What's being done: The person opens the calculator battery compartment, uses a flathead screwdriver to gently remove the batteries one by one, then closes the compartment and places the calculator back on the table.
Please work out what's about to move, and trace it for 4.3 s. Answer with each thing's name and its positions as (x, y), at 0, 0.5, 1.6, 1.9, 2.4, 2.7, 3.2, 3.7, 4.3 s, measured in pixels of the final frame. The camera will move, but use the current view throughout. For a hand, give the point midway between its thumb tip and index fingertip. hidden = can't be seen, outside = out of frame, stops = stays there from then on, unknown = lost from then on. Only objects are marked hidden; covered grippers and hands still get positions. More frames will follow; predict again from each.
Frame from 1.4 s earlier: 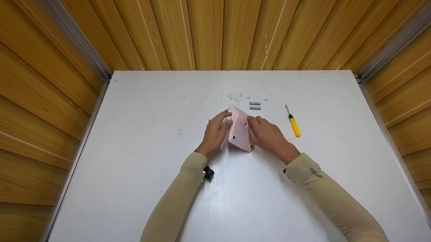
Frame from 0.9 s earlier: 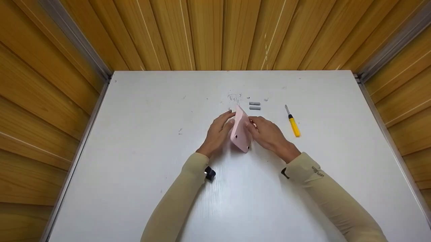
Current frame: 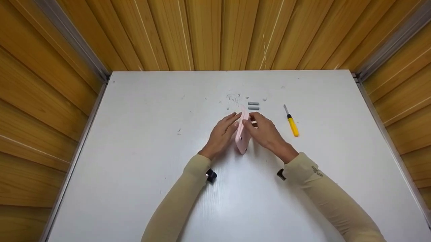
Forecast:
pink calculator: (242, 132) (245, 130) (249, 130) (250, 130) (253, 130) (255, 130) (257, 131) (255, 130) (253, 131)
left hand: (243, 120) (245, 133) (249, 135) (248, 135) (248, 136) (249, 136) (248, 136) (245, 134) (242, 131)
right hand: (249, 120) (252, 118) (256, 118) (260, 118) (269, 119) (273, 122) (276, 122) (276, 122) (274, 124)

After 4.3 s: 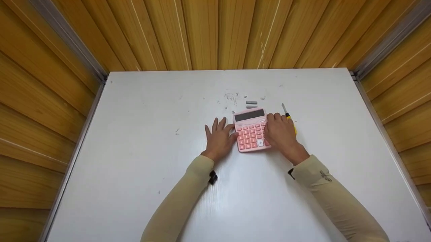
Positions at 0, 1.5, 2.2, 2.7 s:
pink calculator: (251, 130) (242, 130) stops
left hand: (240, 130) (230, 127) unknown
right hand: (272, 123) (263, 126) stops

